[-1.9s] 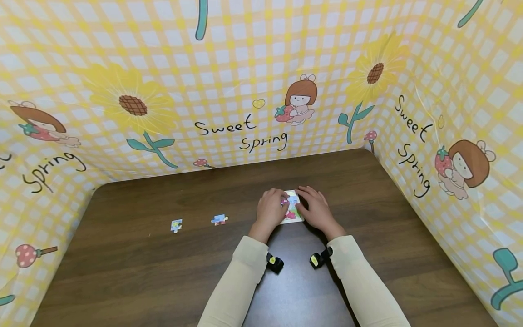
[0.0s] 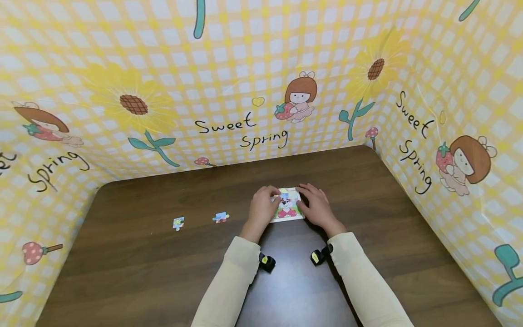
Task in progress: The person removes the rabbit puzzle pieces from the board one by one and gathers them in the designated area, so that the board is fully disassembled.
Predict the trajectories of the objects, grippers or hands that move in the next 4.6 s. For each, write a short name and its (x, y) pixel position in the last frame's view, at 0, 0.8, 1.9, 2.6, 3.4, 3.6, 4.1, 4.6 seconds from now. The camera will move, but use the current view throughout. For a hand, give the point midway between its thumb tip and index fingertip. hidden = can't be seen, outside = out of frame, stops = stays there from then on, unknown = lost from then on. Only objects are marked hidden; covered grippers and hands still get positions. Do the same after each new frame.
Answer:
blue and yellow puzzle piece: (284, 194) (260, 203) (261, 208) (261, 208) (262, 209) (261, 207) hidden hidden
left hand: (271, 195) (247, 205) (248, 209) (249, 209) (251, 207) (256, 205) (266, 203) (269, 204)

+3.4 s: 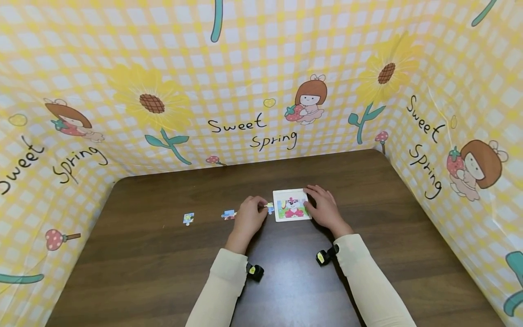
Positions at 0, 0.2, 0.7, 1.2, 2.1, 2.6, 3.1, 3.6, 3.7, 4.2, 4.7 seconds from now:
left hand: (259, 206) (264, 204) (274, 202) stops

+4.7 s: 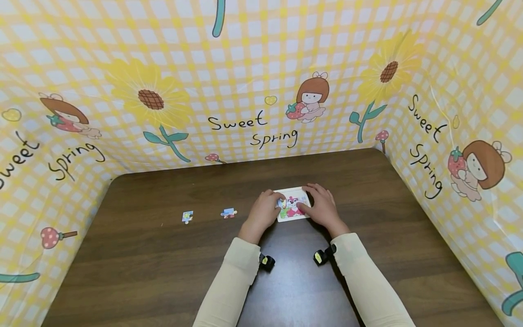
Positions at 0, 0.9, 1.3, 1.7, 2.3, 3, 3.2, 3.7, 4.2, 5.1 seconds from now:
blue puzzle piece with yellow and white stripe: (282, 203) (282, 202) (282, 202) (279, 201) (248, 206) (217, 224) (209, 231) (192, 244) (186, 249) (186, 250)
left hand: (274, 203) (274, 202) (273, 202) (272, 200) (238, 205) (206, 223) (199, 229) (182, 241) (177, 247) (177, 248)

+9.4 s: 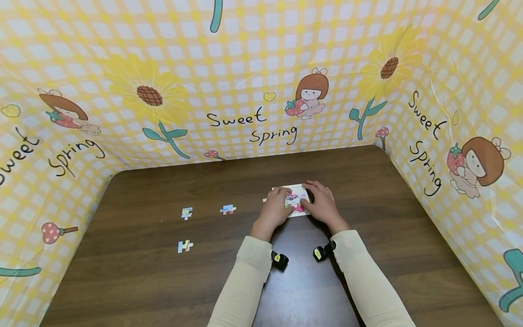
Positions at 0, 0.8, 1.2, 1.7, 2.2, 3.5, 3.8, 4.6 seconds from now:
pink and white rabbit face puzzle piece: (292, 198) (291, 198) (291, 198) (291, 198) (293, 195) (244, 228) (234, 236) (229, 241)
left hand: (284, 198) (280, 196) (280, 197) (280, 196) (283, 193) (234, 225) (224, 232) (220, 238)

